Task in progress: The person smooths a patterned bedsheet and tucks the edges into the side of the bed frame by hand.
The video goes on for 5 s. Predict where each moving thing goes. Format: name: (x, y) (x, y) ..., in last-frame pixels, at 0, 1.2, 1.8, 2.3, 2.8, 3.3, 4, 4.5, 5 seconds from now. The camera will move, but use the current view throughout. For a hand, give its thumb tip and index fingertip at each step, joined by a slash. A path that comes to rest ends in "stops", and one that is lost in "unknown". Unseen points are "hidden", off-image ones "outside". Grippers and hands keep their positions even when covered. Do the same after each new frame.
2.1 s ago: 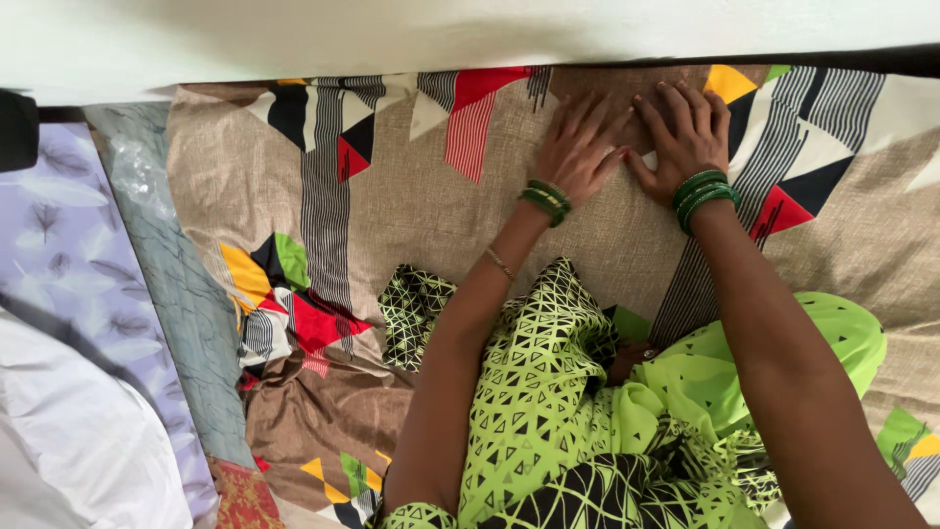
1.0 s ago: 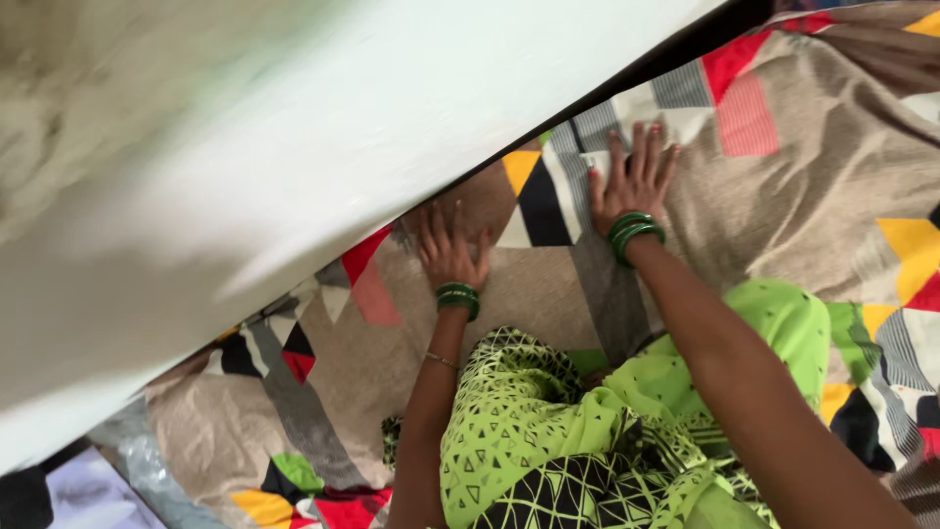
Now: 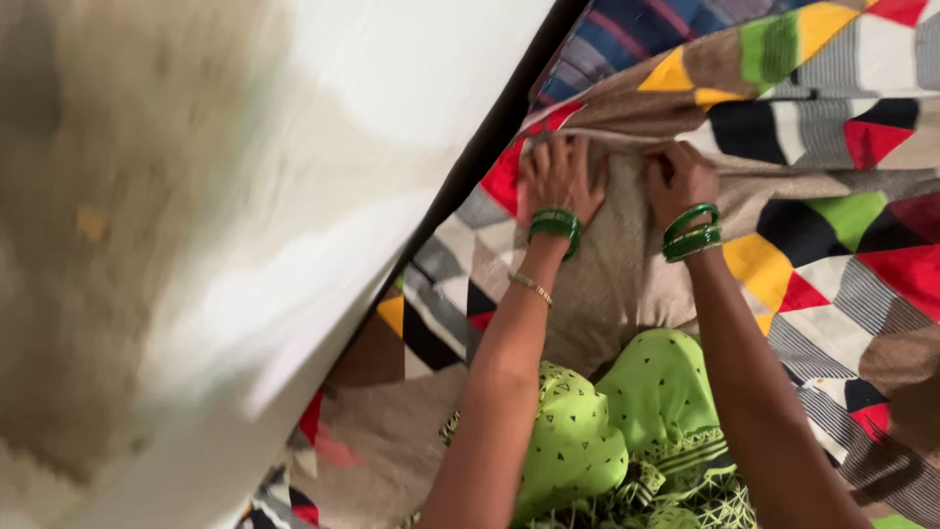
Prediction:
beige bedsheet with colorful geometric pattern: (632, 257) (635, 222) (626, 217) (628, 218) (649, 194) (781, 138) (878, 82) outside outside
left hand: (600, 172)/(576, 144) (587, 176)/(564, 142) (577, 180)/(558, 141) (576, 181)/(558, 139) (570, 190)/(557, 154) (569, 193)/(558, 149) outside outside outside
right hand: (654, 162)/(652, 155) (644, 6)/outside outside outside unknown

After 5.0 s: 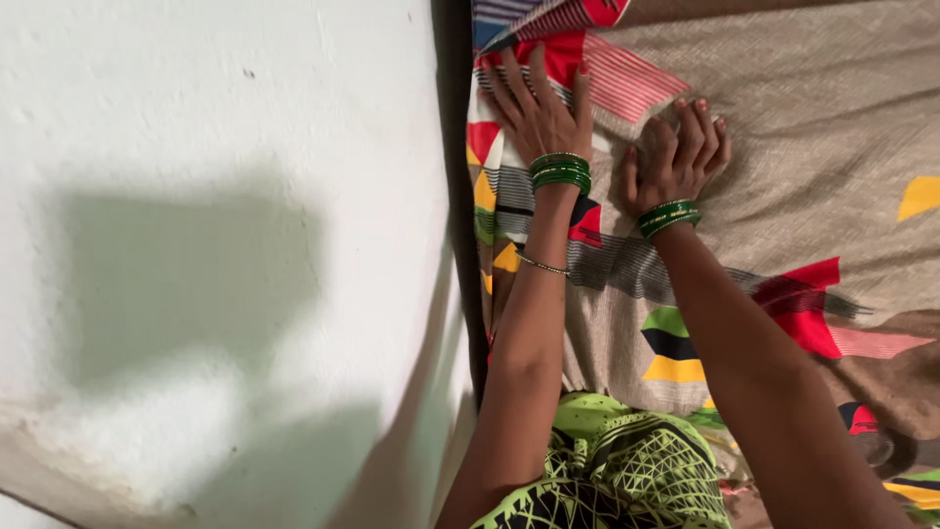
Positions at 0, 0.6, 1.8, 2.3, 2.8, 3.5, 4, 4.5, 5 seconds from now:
beige bedsheet with colorful geometric pattern: (661, 287) (732, 185) (642, 43) (619, 73) (603, 56) (619, 176) (614, 194) (622, 151) (663, 44)
left hand: (583, 72)/(535, 45) (570, 27)/(520, 6) outside outside (547, 0)/outside (536, 47)/(482, 25) (484, 81)/(462, 77) outside outside
right hand: (636, 149)/(659, 118) (631, 123)/(656, 90) outside unknown

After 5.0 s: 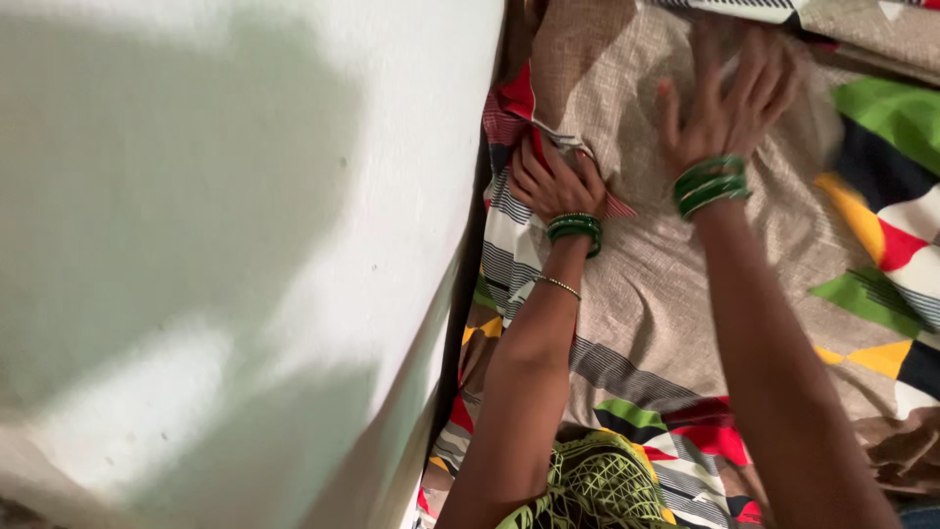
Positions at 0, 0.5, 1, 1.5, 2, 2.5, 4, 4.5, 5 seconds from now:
beige bedsheet with colorful geometric pattern: (668, 272) (678, 211) (690, 187) (723, 172) (739, 153) (723, 150) (764, 53) outside outside
left hand: (578, 150)/(537, 129) (582, 125)/(541, 100) (587, 106)/(544, 80) (660, 54)/(629, 15) outside outside outside outside outside
right hand: (666, 73)/(713, 18) outside outside outside outside outside unknown

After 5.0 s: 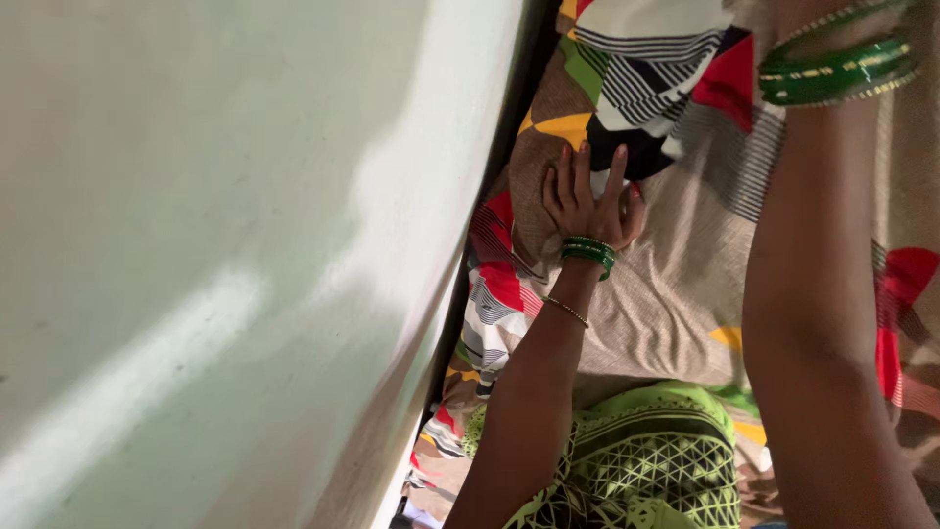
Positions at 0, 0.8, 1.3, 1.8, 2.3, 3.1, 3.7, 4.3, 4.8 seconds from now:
beige bedsheet with colorful geometric pattern: (676, 264) (785, 183) (803, 195) (853, 139) (851, 123) (767, 245) (656, 341) stops
left hand: (631, 185)/(622, 147) (650, 165)/(635, 118) (672, 115)/(624, 84) outside outside (702, 24)/outside (668, 218)/(602, 213) (785, 276)/(683, 258) (788, 267)/(677, 258)

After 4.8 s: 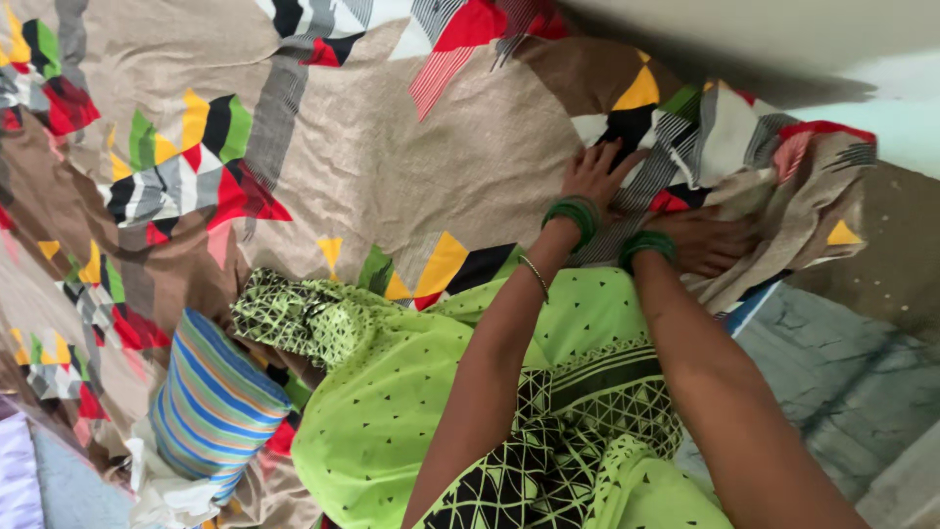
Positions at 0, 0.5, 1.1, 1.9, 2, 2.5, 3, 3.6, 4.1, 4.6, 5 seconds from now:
beige bedsheet with colorful geometric pattern: (367, 198) (367, 198) (367, 198) (367, 198) (367, 198) (403, 143) (386, 139) (455, 122) (474, 107) (469, 126) (469, 126)
left hand: (619, 218)/(645, 149) (618, 216)/(646, 138) (626, 213)/(652, 133) (620, 216)/(654, 137) (618, 210)/(663, 132) (684, 105)/(697, 65) (657, 109)/(660, 101) (688, 56)/(684, 44) (684, 77)/(678, 57) (657, 90)/(655, 61) (645, 117)/(649, 68)
right hand: (727, 205)/(763, 220) (721, 201)/(760, 215) (726, 199)/(768, 214) (729, 201)/(769, 219) (730, 201)/(767, 220) (718, 196)/(755, 214) (705, 179)/(756, 177) (919, 141)/(939, 147) (825, 86)/(828, 79) (810, 142)/(803, 122) (791, 171)/(805, 135)

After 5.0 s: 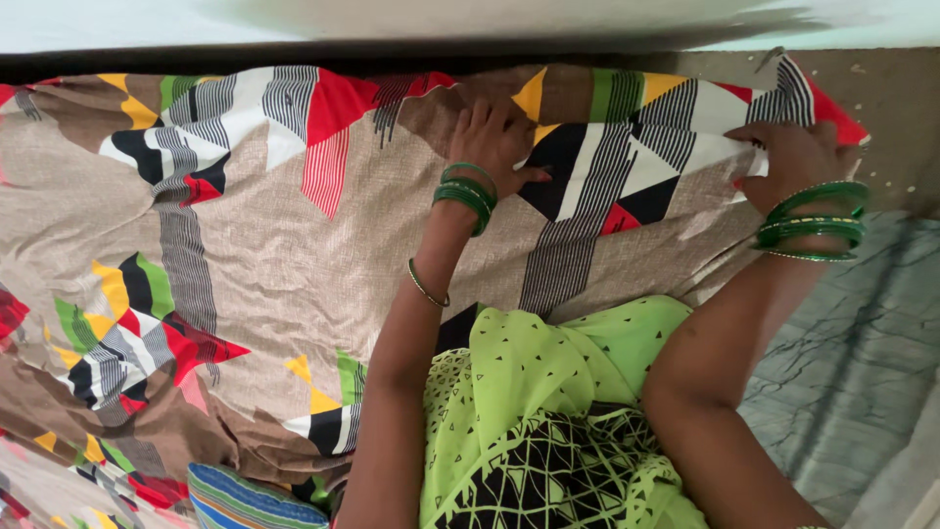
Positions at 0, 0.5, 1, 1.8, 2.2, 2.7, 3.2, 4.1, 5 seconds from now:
beige bedsheet with colorful geometric pattern: (352, 264) (350, 268) (352, 263) (363, 256) (359, 254) (356, 256) (338, 277) (240, 334) (141, 269)
left hand: (546, 180)/(528, 124) (527, 192)/(513, 134) (531, 116)/(513, 121) (530, 66)/(514, 54) (533, 70)/(525, 65) (553, 101)/(562, 67) (542, 150)/(520, 98) (312, 197)/(306, 165) (153, 87)/(139, 69)
right hand: (736, 184)/(738, 139) (720, 222)/(738, 163) (793, 150)/(788, 158) (789, 99)/(796, 87) (725, 97)/(751, 74) (742, 81)/(752, 61) (557, 116)/(564, 99) (449, 178)/(443, 143) (345, 127)/(358, 118)

